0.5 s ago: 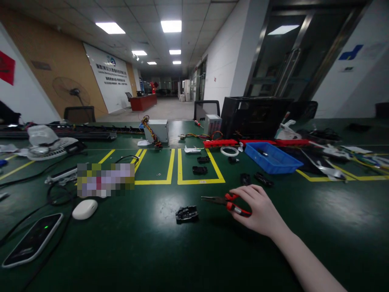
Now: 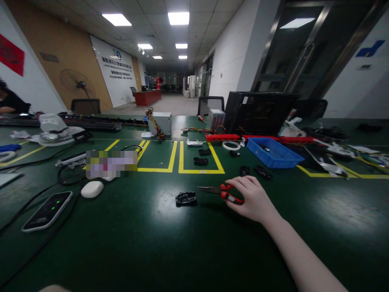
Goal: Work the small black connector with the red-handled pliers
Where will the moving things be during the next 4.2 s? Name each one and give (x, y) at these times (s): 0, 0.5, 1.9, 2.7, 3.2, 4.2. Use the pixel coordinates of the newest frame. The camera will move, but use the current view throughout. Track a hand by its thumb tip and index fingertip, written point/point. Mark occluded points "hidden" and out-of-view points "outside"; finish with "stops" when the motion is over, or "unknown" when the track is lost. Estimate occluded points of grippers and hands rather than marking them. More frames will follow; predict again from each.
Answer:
red-handled needle-nose pliers: (221, 191) (218, 193) (212, 197) (209, 201) stops
right hand: (228, 198)/(225, 183) (227, 200)/(222, 187) (219, 204)/(215, 189) (216, 208)/(214, 197) (215, 210)/(215, 203) (216, 210)/(215, 202)

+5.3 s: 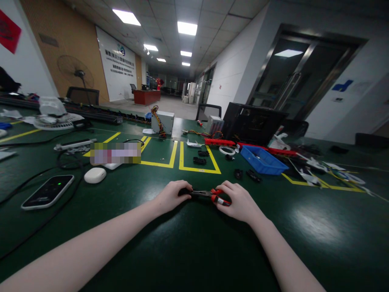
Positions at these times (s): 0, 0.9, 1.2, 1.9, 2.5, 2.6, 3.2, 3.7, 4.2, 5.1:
right hand: (218, 202)/(216, 192) (217, 202)/(215, 191) (217, 201)/(214, 188) (219, 205)/(214, 196) (220, 203)/(215, 196) (219, 203)/(215, 195) (217, 203)/(214, 195) (212, 203)/(214, 198) (211, 203)/(214, 203) (215, 200)/(217, 188)

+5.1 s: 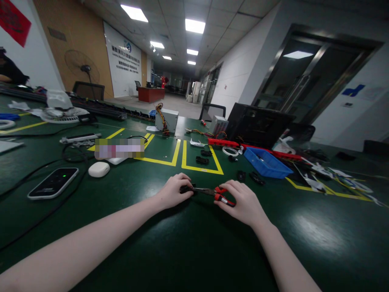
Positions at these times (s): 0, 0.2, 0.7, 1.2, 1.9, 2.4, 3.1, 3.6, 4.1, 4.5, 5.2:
red-handled needle-nose pliers: (215, 193) (212, 193) (209, 195) (201, 196) (192, 192) (206, 188) (210, 190) (208, 192) (212, 190) (210, 194) (210, 196)
small black connector: (188, 189) (188, 188) (198, 192) (188, 190) (183, 191) (190, 194) (187, 190) (188, 191) stops
left hand: (192, 192)/(193, 190) (193, 193)/(197, 184) (208, 204)/(210, 189) (205, 204)/(211, 199) (203, 197)/(205, 193) (203, 199)/(205, 192) (185, 194)/(190, 190) (187, 193)/(190, 191) (186, 192)/(191, 189) (186, 192)/(191, 192) (187, 192)/(194, 189)
right hand: (218, 200)/(220, 189) (215, 199)/(217, 186) (211, 201)/(216, 185) (204, 202)/(204, 186) (196, 197)/(196, 179) (212, 191)/(212, 175) (212, 197)/(213, 183) (210, 200)/(211, 188) (214, 197)/(215, 184) (212, 202)/(212, 190) (211, 204)/(212, 194)

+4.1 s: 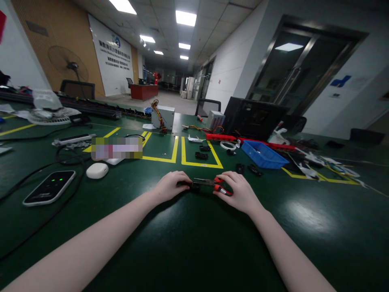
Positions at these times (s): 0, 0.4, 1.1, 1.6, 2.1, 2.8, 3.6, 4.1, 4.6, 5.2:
small black connector: (192, 187) (192, 187) (193, 186) (194, 186) (196, 188) (194, 190) (195, 189) (198, 189) (199, 189) (201, 190)
left hand: (188, 187)/(193, 184) (189, 187)/(193, 187) (189, 187)/(196, 185) (190, 184)/(192, 186) (193, 191)/(195, 189) (194, 192)/(197, 189) (195, 192)/(197, 191) (196, 190)/(199, 189) (197, 192)/(200, 192) (198, 194)/(202, 191)
right hand: (216, 191)/(216, 179) (214, 196)/(214, 184) (214, 197)/(214, 188) (221, 190)/(221, 180) (224, 189)/(216, 181) (207, 197)/(215, 188) (212, 186)/(216, 191) (212, 194)/(217, 194) (216, 192)/(219, 192) (217, 189)/(218, 184)

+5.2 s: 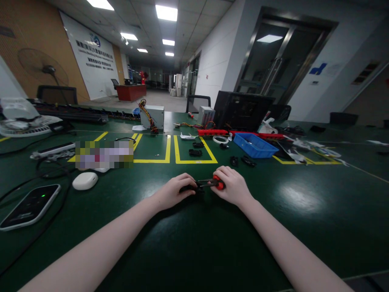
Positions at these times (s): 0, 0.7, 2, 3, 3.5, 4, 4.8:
right hand: (213, 185)/(214, 179) (219, 182)/(212, 177) (211, 179)/(214, 183) (212, 178)/(215, 183) (211, 179)/(215, 187) (211, 179)/(214, 185) (212, 178)/(215, 188)

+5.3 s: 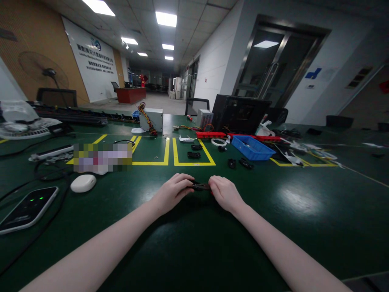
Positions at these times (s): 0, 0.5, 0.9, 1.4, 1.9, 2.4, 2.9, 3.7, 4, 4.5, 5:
left hand: (191, 190)/(193, 188) (192, 193)/(199, 189) (191, 191)/(195, 189) (192, 193)/(193, 187) (192, 193)/(193, 188) (192, 194)/(193, 190) (191, 194)/(194, 189) (192, 194)/(196, 188) (192, 194)/(196, 188) (191, 193)/(199, 186) (191, 190)/(201, 184)
right hand: (209, 181)/(211, 190) (215, 175)/(215, 183) (211, 179)/(212, 185) (210, 180)/(212, 186) (209, 181)/(213, 190) stops

